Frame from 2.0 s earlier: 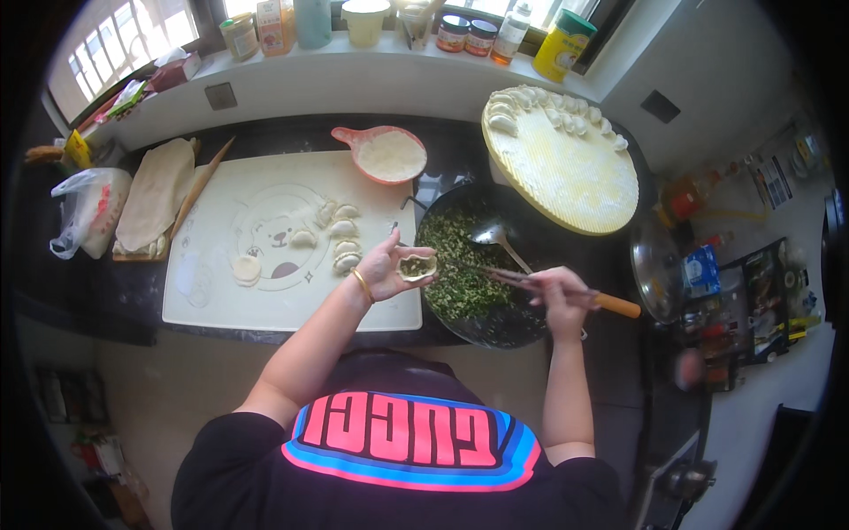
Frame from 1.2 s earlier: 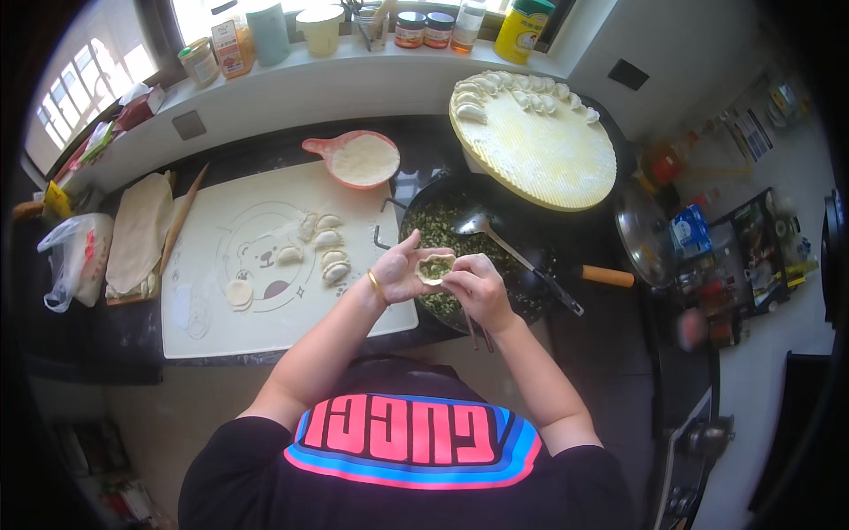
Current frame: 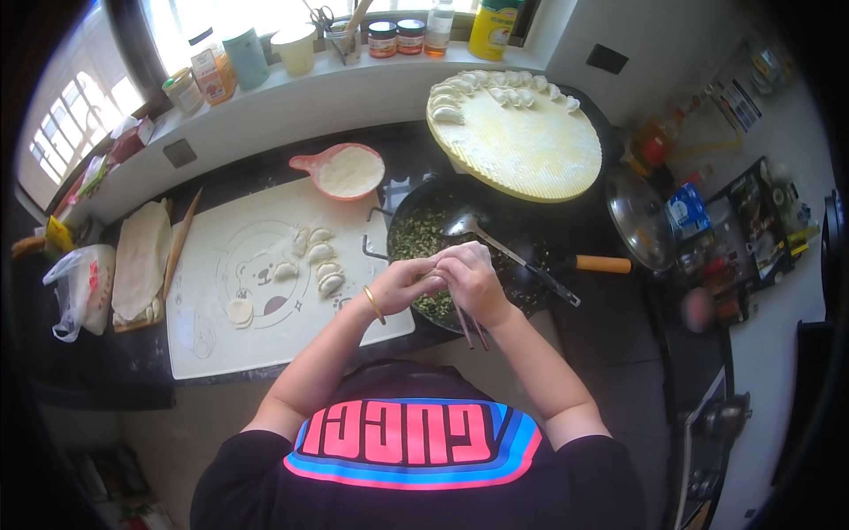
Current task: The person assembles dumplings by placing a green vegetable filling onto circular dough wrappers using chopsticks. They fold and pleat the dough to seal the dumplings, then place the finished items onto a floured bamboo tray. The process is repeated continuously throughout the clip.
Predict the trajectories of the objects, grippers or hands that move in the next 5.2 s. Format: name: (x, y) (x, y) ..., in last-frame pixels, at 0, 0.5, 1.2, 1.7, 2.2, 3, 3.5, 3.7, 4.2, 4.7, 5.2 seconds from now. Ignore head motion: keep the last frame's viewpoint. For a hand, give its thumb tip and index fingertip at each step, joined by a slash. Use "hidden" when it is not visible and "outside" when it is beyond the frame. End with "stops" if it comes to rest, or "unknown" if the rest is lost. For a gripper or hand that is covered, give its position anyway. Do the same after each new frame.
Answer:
left hand: (439, 286)/(449, 264) (429, 268)/(433, 249) (430, 271)/(435, 251) (434, 273)/(439, 251) (438, 280)/(444, 257) (437, 285)/(441, 259) (445, 289)/(440, 247) (447, 288)/(433, 238) (444, 279)/(448, 258) (446, 284)/(445, 249) (444, 283)/(447, 259)
right hand: (442, 270)/(442, 265) (466, 260)/(463, 252) (450, 274)/(451, 266) (450, 277)/(458, 265) (457, 273)/(459, 264) (453, 272)/(455, 268) (453, 266)/(456, 265) (454, 268)/(453, 261) (455, 262)/(453, 256) (453, 258)/(453, 252) (451, 256)/(451, 250)

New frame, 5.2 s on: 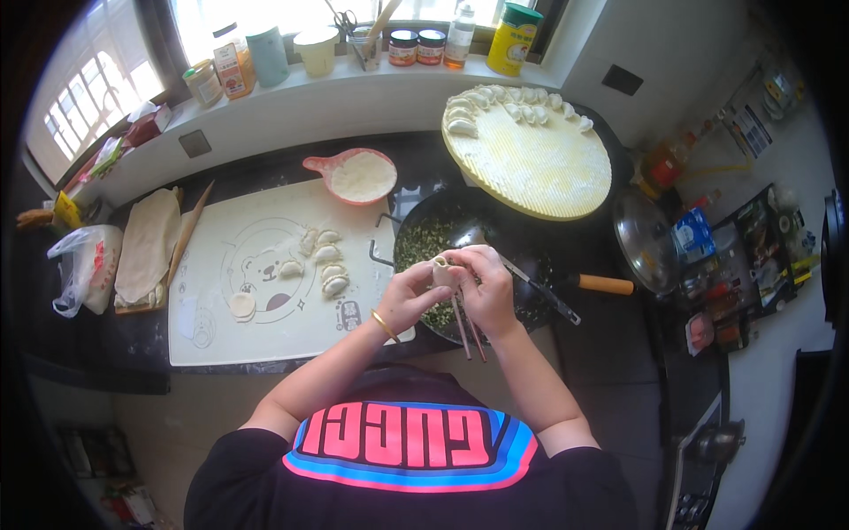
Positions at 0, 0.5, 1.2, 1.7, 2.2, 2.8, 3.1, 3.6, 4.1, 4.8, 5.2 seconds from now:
dumpling wrapper with green filling: (444, 273) (445, 277) (445, 284) (440, 285) (437, 286) (438, 292) (439, 289) (439, 292) stops
left hand: (448, 293)/(452, 269) (448, 296)/(453, 280) (449, 296)/(448, 255) (448, 298)/(448, 257) (442, 295)/(439, 256) (441, 301)/(441, 260) (442, 298)/(441, 260) (445, 300)/(445, 264) (444, 303)/(445, 269) stops
right hand: (457, 266)/(457, 260) (454, 267)/(454, 264) (445, 265)/(445, 262) (441, 272)/(446, 269) (443, 277)/(449, 273) (443, 281)/(447, 278) (447, 282)/(450, 280) stops

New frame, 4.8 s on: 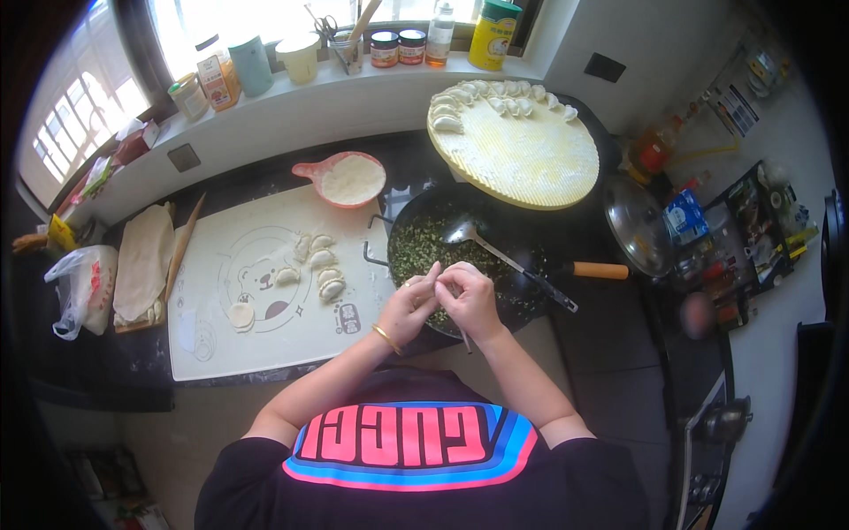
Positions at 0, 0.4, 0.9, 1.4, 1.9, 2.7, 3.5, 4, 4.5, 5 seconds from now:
dumpling wrapper with green filling: (432, 293) (432, 294) (430, 293) (416, 302) (351, 316) (296, 299) stops
round dumpling wrapper: (241, 314) (241, 314) (241, 314) (241, 314) (241, 314) (241, 314) (245, 319) (262, 261) (276, 252) (267, 254)
left hand: (437, 299)/(440, 267) (436, 300)/(440, 271) (435, 299)/(436, 268) (417, 284)/(431, 274) (359, 316)/(366, 305) (304, 301)/(304, 287) (247, 315)/(246, 310) (263, 266)/(264, 257) (284, 268)/(285, 252) (273, 253)/(269, 246)
right hand: (439, 283)/(440, 282) (439, 284)/(440, 280) (440, 282)/(441, 282) (434, 281)/(436, 282) (378, 309)/(383, 310) (369, 340)/(364, 310) (371, 344)/(364, 311) (371, 344)/(364, 311) (370, 345)/(365, 311) (436, 284)/(432, 273)

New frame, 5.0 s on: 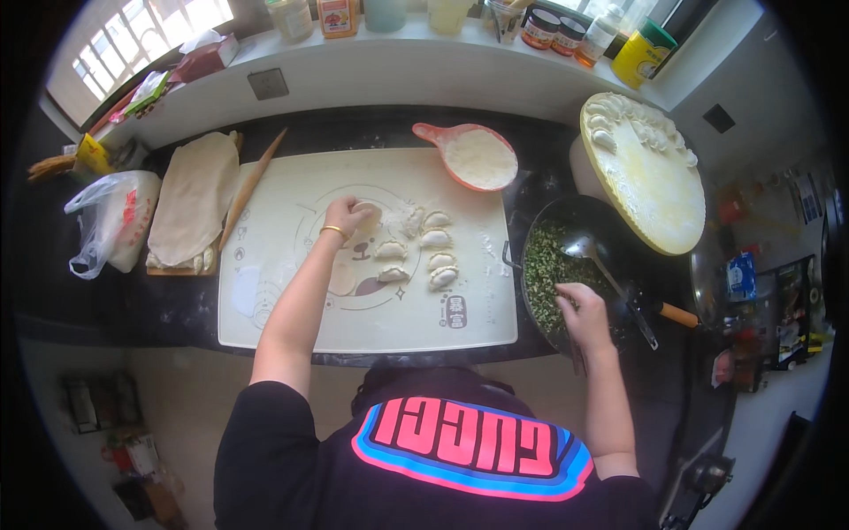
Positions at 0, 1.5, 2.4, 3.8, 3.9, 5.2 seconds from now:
pair of brown chopsticks: (574, 337) (611, 295) (573, 285) (618, 298) (618, 295) (609, 286)
round dumpling wrapper: (366, 217) (512, 293) (517, 282) (566, 285) (566, 285) (562, 294)
left hand: (369, 215)/(363, 205) (482, 267)/(504, 270) (484, 251)/(512, 254) (531, 240)/(567, 260) (530, 240)/(566, 260) (526, 243)/(565, 270)
right hand: (561, 301)/(559, 289) (624, 290)/(618, 286) (595, 283)/(585, 286) (652, 296)/(639, 298) (653, 295)/(640, 297) (654, 286)/(640, 287)

